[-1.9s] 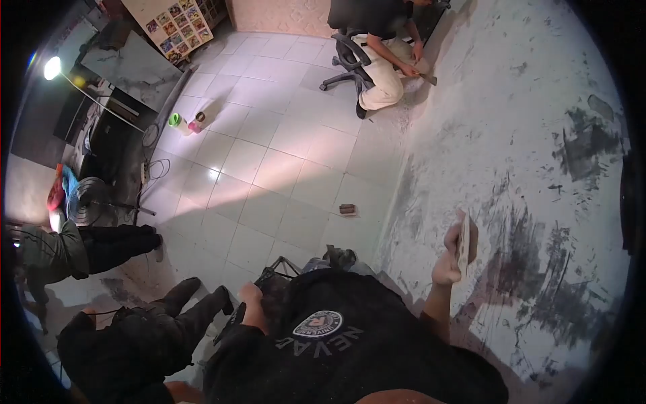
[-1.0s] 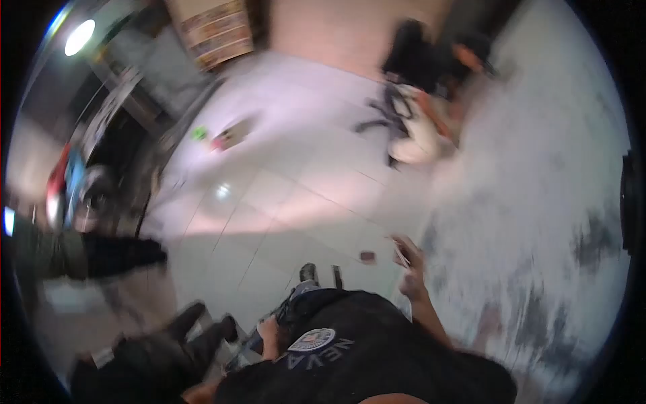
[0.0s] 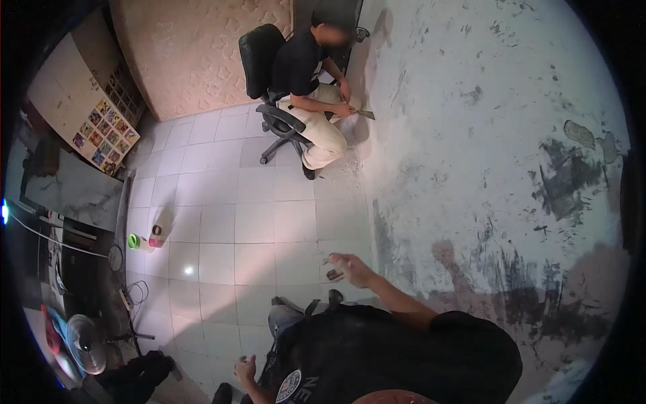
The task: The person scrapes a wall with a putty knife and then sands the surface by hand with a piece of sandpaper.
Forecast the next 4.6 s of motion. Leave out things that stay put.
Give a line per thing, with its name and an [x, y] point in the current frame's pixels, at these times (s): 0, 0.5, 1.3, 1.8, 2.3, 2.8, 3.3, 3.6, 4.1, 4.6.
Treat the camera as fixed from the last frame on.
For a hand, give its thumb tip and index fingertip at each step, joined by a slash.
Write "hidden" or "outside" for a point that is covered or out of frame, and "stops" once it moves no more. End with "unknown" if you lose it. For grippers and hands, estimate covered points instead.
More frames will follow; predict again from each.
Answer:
wide putty knife: [331, 262] [212, 244] [134, 217] [122, 136] [152, 90] [190, 54] [225, 19] [246, 11] [280, 7] [321, 7]
left hand: [253, 358]/[244, 361] [206, 336]/[205, 338] [124, 213]/[137, 210] [116, 130]/[126, 127] [145, 82]/[154, 82] [180, 41]/[193, 43] [227, 13]/[233, 19] [255, 5]/[251, 8] [288, 2]/[284, 5] outside/[334, 1]
right hand: [331, 256]/[323, 265] [211, 242]/[211, 246] [133, 202]/[137, 230] [128, 136]/[133, 144] [152, 94]/[156, 101] [187, 52]/[188, 60] [225, 17]/[227, 24] [247, 10]/[249, 17] [277, 7]/[283, 15] [315, 1]/[323, 12]

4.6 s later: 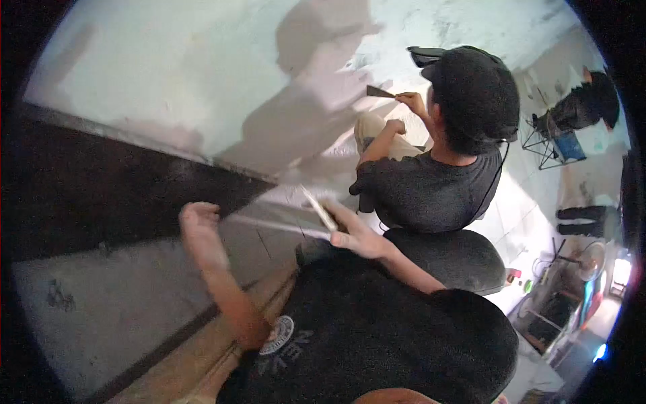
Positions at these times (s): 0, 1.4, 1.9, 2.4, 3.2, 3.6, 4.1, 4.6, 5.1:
wide putty knife: [322, 211] hidden hidden hidden [97, 237] [105, 247] [103, 238] [139, 219] [276, 211]

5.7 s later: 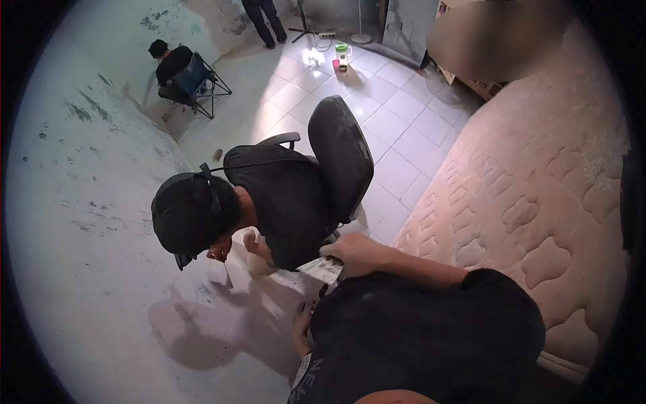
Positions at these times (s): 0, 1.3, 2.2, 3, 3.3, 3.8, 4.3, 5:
wide putty knife: [324, 269] [434, 46] [282, 23] [177, 57] [130, 77] [70, 100] [64, 112] [61, 114]
left hand: [311, 301]/[314, 304] [422, 38]/[413, 40] [283, 18]/[271, 19] [178, 55]/[165, 59] [129, 75]/[120, 76] [82, 90]/[76, 94] [74, 101]/[68, 109] [72, 102]/[68, 108]
right hand: [336, 272]/[328, 260] [435, 57]/[431, 43] [289, 22]/[290, 26] [188, 59]/[172, 58] [138, 77]/[131, 80] [77, 98]/[72, 106] [69, 109]/[65, 117] [68, 109]/[67, 114]

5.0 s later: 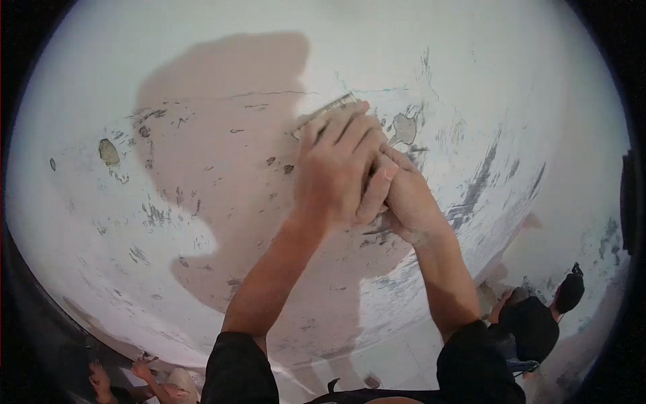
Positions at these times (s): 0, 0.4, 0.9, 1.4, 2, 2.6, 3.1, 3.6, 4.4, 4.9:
wide putty knife: [328, 114] [310, 120] [297, 125] [285, 117] [258, 113] [246, 116] [244, 107] [276, 116] [288, 109] [316, 237]
left hand: [390, 159]/[375, 138] [370, 164]/[363, 144] [357, 168]/[348, 149] [333, 160]/[330, 147] [308, 154]/[309, 140] [295, 159]/[294, 147] [300, 152]/[298, 143] [321, 156]/[317, 145] [330, 145]/[327, 142] [293, 136]/[280, 109]
right hand: [367, 143]/[348, 143] [351, 154]/[339, 155] [340, 158]/[328, 161] [324, 152]/[311, 153] [299, 142]/[286, 150] [279, 150]/[271, 153] [287, 140]/[275, 149] [308, 139]/[293, 151] [321, 138]/[306, 150] [329, 243]/[322, 270]

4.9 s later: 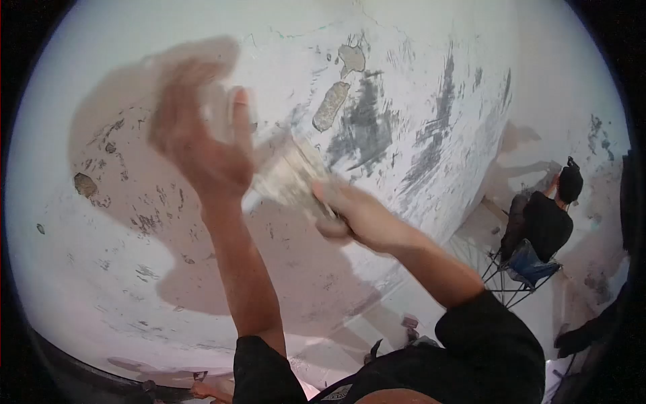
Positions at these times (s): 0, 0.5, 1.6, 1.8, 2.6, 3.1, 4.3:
wide putty knife: [298, 180] [449, 258] [466, 336] [442, 396] [483, 336] [483, 136] [396, 59]
left hand: [241, 89]/[223, 72] [214, 70]/[150, 67] [457, 336]/[453, 338] [430, 403]/[431, 398] [483, 331]/[472, 342] [519, 164]/[496, 145] [454, 78]/[437, 79]
right hand: [312, 181]/[314, 210] [453, 260]/[448, 272] [475, 337]/[474, 339] [471, 368]/[470, 363] [489, 341]/[482, 345] [496, 163]/[482, 159] [434, 74]/[422, 77]

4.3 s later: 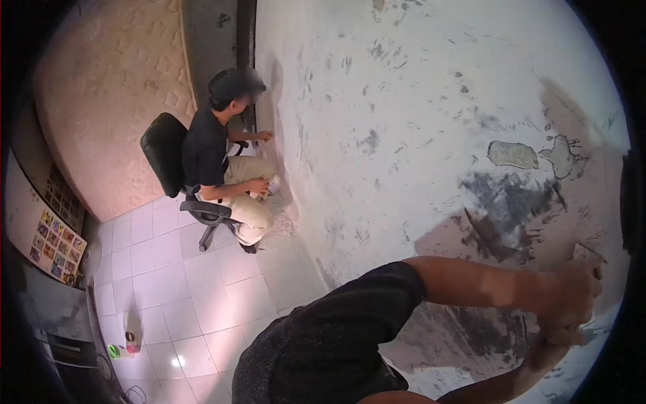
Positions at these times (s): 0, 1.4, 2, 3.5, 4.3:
wide putty knife: [587, 258] [582, 265] [593, 255] [609, 264] [614, 254]
left hand: [573, 339]/[572, 320] [553, 355]/[562, 324] [577, 331]/[575, 308] [588, 320]/[578, 294] [594, 310]/[584, 289]
right hand: [576, 320]/[572, 306] [562, 333]/[559, 313] [581, 311]/[568, 298] [580, 291]/[563, 290] [583, 286]/[570, 281]

